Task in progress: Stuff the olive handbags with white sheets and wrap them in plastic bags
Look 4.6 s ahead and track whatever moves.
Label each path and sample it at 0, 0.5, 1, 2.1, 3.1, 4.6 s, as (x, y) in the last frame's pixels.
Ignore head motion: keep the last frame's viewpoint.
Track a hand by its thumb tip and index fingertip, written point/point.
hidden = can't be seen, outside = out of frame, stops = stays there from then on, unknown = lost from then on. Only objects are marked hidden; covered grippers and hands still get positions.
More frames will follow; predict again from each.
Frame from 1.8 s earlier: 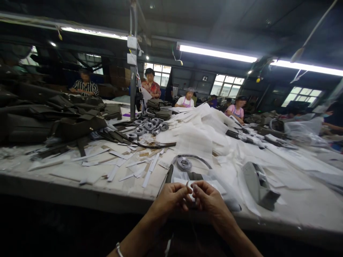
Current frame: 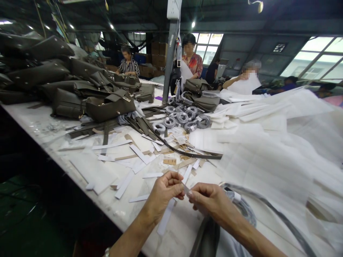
white paper strip: (185, 189) (183, 206) (184, 212) (197, 201) (318, 232) (250, 194)
coiled grey strap: (240, 205) (240, 205) (240, 205) (240, 205) (239, 210) (260, 218)
left hand: (188, 186)/(183, 182) (188, 191)/(182, 186) (190, 194)/(184, 191) (190, 195)/(190, 186) (229, 195)/(236, 183) (246, 179)/(237, 199)
right hand: (187, 191)/(190, 203) (186, 194)/(187, 200) (187, 196)/(189, 202) (202, 197)/(203, 201) (306, 232)/(290, 227) (271, 213)/(263, 212)

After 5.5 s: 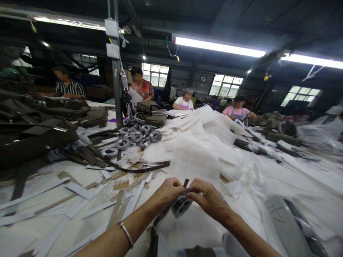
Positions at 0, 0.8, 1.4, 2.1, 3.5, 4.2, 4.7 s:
white paper strip: (186, 185) (184, 198) (185, 199) (186, 201) (194, 197) (202, 206) (200, 201)
coiled grey strap: (182, 204) (183, 203) (183, 204) (183, 212) (196, 210) (202, 210) (200, 217)
left hand: (186, 190)/(181, 190) (190, 206)/(183, 196) (188, 206)/(186, 200) (187, 203)/(182, 195) (198, 200)/(192, 195) (202, 211)/(197, 201) (204, 215)/(199, 201)
right hand: (188, 193)/(188, 198) (188, 202)/(189, 200) (191, 201)/(189, 203) (207, 221)/(190, 198) outside (206, 218)/(215, 217) (210, 207)/(209, 198)

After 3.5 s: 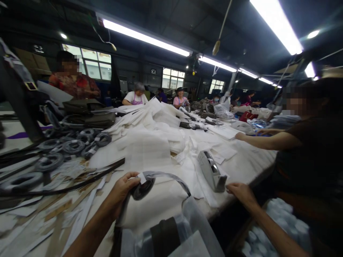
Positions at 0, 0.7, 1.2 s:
left hand: (144, 178)/(142, 178) (147, 185)/(145, 180) (149, 186)/(146, 179)
right hand: (228, 187)/(230, 191) (149, 187)/(158, 184) (154, 179)/(153, 173)

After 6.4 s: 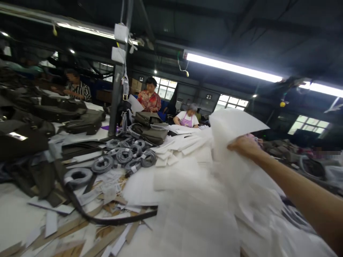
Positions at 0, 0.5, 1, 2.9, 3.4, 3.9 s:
bunch of white foam sheets: hidden (211, 156) (208, 172) (203, 181) stops
olive handbag with gold clasp: (148, 119) (148, 119) (148, 119) hidden hidden outside

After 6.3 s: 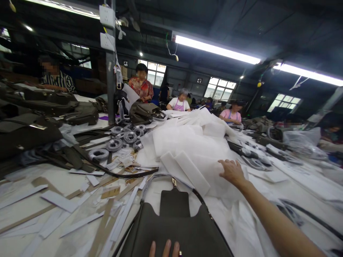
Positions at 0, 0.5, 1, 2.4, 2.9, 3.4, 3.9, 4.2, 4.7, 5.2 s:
thin white protective sheet: (214, 171) (213, 166) (213, 163) (181, 250) (184, 249) (182, 245) (181, 243) (183, 245) (180, 252) (181, 254)
right hand: (222, 171)/(218, 159) (216, 165)/(217, 161) (228, 172)/(222, 166) outside outside outside outside (188, 249)/(183, 256) (179, 228)/(180, 227) (181, 215)/(185, 226)

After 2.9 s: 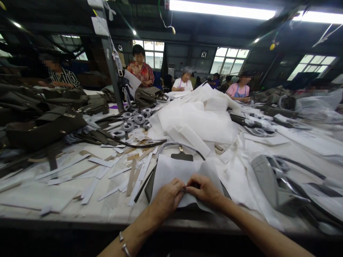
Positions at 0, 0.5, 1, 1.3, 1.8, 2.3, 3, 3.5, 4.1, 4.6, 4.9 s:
left hand: (183, 193)/(187, 192) (183, 196)/(185, 198) (182, 192)/(182, 193) (181, 184)/(184, 180) (181, 175)/(178, 169) (179, 169)/(176, 169) (178, 167)/(174, 169) (165, 168)/(172, 163) (187, 203)/(193, 195) (186, 211)/(191, 196) (186, 211)/(189, 197)
right hand: (187, 189)/(188, 191) (187, 193)/(190, 196) (188, 193)/(186, 190) (190, 183)/(187, 187) (184, 173)/(185, 174) (185, 166)/(189, 173) (188, 161)/(193, 151) (184, 176)/(190, 177) (185, 179)/(189, 177) (186, 191)/(182, 193) (185, 190)/(183, 193)

